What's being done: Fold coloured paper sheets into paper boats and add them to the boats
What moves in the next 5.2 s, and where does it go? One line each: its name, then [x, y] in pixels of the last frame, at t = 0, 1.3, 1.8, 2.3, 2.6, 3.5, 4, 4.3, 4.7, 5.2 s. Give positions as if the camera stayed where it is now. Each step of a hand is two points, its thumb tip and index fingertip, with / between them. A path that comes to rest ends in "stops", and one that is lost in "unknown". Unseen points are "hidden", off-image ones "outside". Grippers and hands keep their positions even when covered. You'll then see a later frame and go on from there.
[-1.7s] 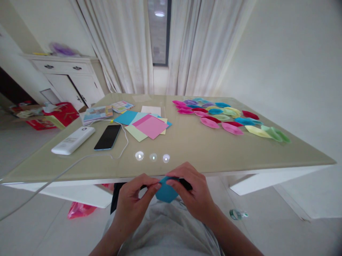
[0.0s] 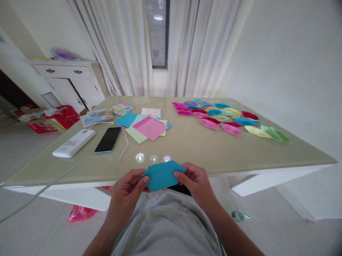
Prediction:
blue folded paper boat: [163, 176] [167, 163] [169, 165] [169, 167] [168, 167] [166, 167] [167, 170] [167, 170] [167, 170] [166, 173]
left hand: [152, 176]/[149, 174] [153, 169]/[151, 164] [152, 171]/[151, 171] [152, 173]/[152, 172] [151, 172]/[153, 170] [152, 176]/[155, 171] [154, 178]/[157, 175] [152, 178]/[157, 175] [152, 179]/[157, 174] [155, 180]/[160, 176]
right hand: [174, 171]/[175, 173] [179, 163]/[178, 157] [182, 167]/[185, 164] [181, 168]/[177, 166] [180, 171]/[176, 171] [179, 167]/[178, 172] [176, 168]/[176, 171] [172, 174]/[173, 170] [170, 181]/[169, 170] [171, 182]/[165, 174]

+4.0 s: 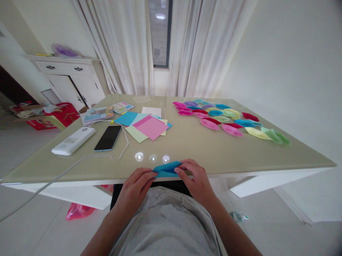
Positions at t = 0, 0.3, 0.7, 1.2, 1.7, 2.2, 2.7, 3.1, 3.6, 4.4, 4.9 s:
left hand: [153, 178]/[157, 175] [152, 178]/[157, 175] [152, 178]/[157, 174] [155, 179]/[160, 175] [153, 177]/[156, 174] [149, 178]/[153, 174] [150, 177]/[153, 173] [151, 176]/[154, 173] [149, 176]/[154, 172] [149, 177]/[153, 173] [146, 180]/[148, 179]
right hand: [176, 168]/[176, 171] [172, 174]/[173, 170] [169, 181]/[169, 169] [171, 181]/[165, 174] [177, 177]/[170, 170] [178, 174]/[171, 170] [178, 175]/[171, 171] [178, 174]/[171, 170] [177, 176]/[170, 171] [178, 173]/[172, 170] [180, 173]/[173, 168]

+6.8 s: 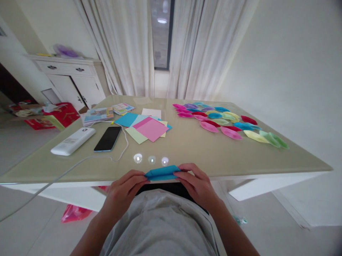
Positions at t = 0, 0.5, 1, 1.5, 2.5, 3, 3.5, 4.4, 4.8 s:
blue folded paper boat: [162, 173] [162, 173] [155, 178] [161, 191] [161, 196] [160, 202] [159, 205] [154, 214] [154, 217]
left hand: [143, 180]/[147, 181] [141, 178]/[148, 177] [159, 192]/[166, 188] [158, 189]/[162, 187] [163, 193]/[166, 194] [160, 189]/[163, 199] [162, 188]/[162, 197] [164, 188]/[164, 201] [164, 190]/[162, 200]
right hand: [179, 178]/[173, 175] [180, 177]/[173, 173] [169, 190]/[161, 186] [172, 191]/[168, 180] [171, 192]/[164, 189] [167, 194]/[166, 190] [165, 193]/[166, 191] [166, 192]/[167, 196] [166, 192]/[168, 196]

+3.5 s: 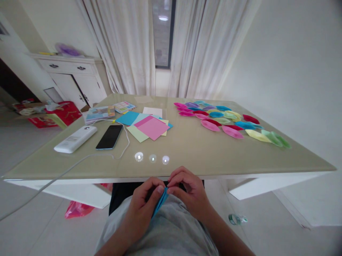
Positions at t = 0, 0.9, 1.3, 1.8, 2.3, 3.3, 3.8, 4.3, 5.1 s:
blue folded paper boat: [160, 202] [155, 211] [155, 214] [157, 195] [157, 180] [158, 173] [162, 167] [163, 164] [163, 168]
left hand: [163, 185]/[163, 194] [165, 186]/[165, 198] [165, 187]/[163, 198] [160, 184]/[161, 189] [163, 188]/[165, 191] [151, 186]/[158, 183] [156, 179]/[161, 175] [149, 172]/[153, 171] [151, 175]/[156, 173]
right hand: [166, 190]/[167, 188] [167, 189]/[168, 193] [168, 190]/[169, 193] [163, 203]/[167, 195] [167, 199]/[167, 200] [176, 181]/[175, 176] [173, 172]/[169, 172] [175, 171]/[172, 173] [176, 172]/[171, 173]

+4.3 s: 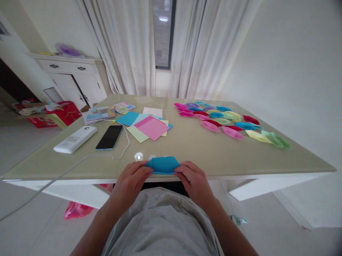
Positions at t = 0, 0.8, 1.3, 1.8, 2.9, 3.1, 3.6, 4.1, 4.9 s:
blue folded paper boat: [163, 165] [163, 168] [164, 175] [163, 176] [164, 174] [164, 175] [163, 176] [162, 172] [164, 172]
left hand: [149, 172]/[153, 172] [151, 176]/[156, 174] [149, 177]/[157, 177] [156, 181]/[160, 181] [149, 183]/[151, 184] [148, 182]/[151, 186] [148, 184]/[152, 183] [151, 181]/[153, 180] [152, 181]/[155, 182]
right hand: [175, 172]/[172, 174] [177, 172]/[172, 174] [177, 173]/[172, 177] [170, 180]/[167, 180] [177, 179]/[174, 180] [177, 180]/[174, 181] [179, 178]/[174, 179] [180, 175]/[171, 175] [176, 178]/[171, 182]

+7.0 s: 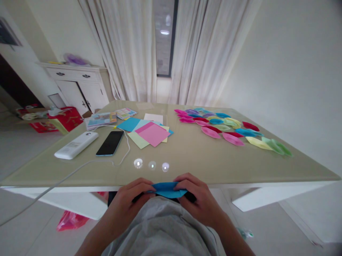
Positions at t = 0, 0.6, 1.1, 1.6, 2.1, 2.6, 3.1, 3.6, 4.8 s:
blue folded paper boat: [168, 190] [165, 179] stops
left hand: [150, 192]/[156, 193] [155, 188]/[161, 182] [154, 179]/[157, 178] [154, 178]/[156, 179] [155, 179]/[158, 178] [155, 179]/[158, 177] [155, 178]/[157, 176] stops
right hand: [180, 194]/[173, 192] [172, 186]/[168, 177] [173, 182]/[169, 179] [173, 182]/[169, 182] [172, 181]/[167, 181] [172, 185]/[167, 178] [172, 178]/[168, 183] [174, 176]/[169, 181] [170, 177]/[171, 179]

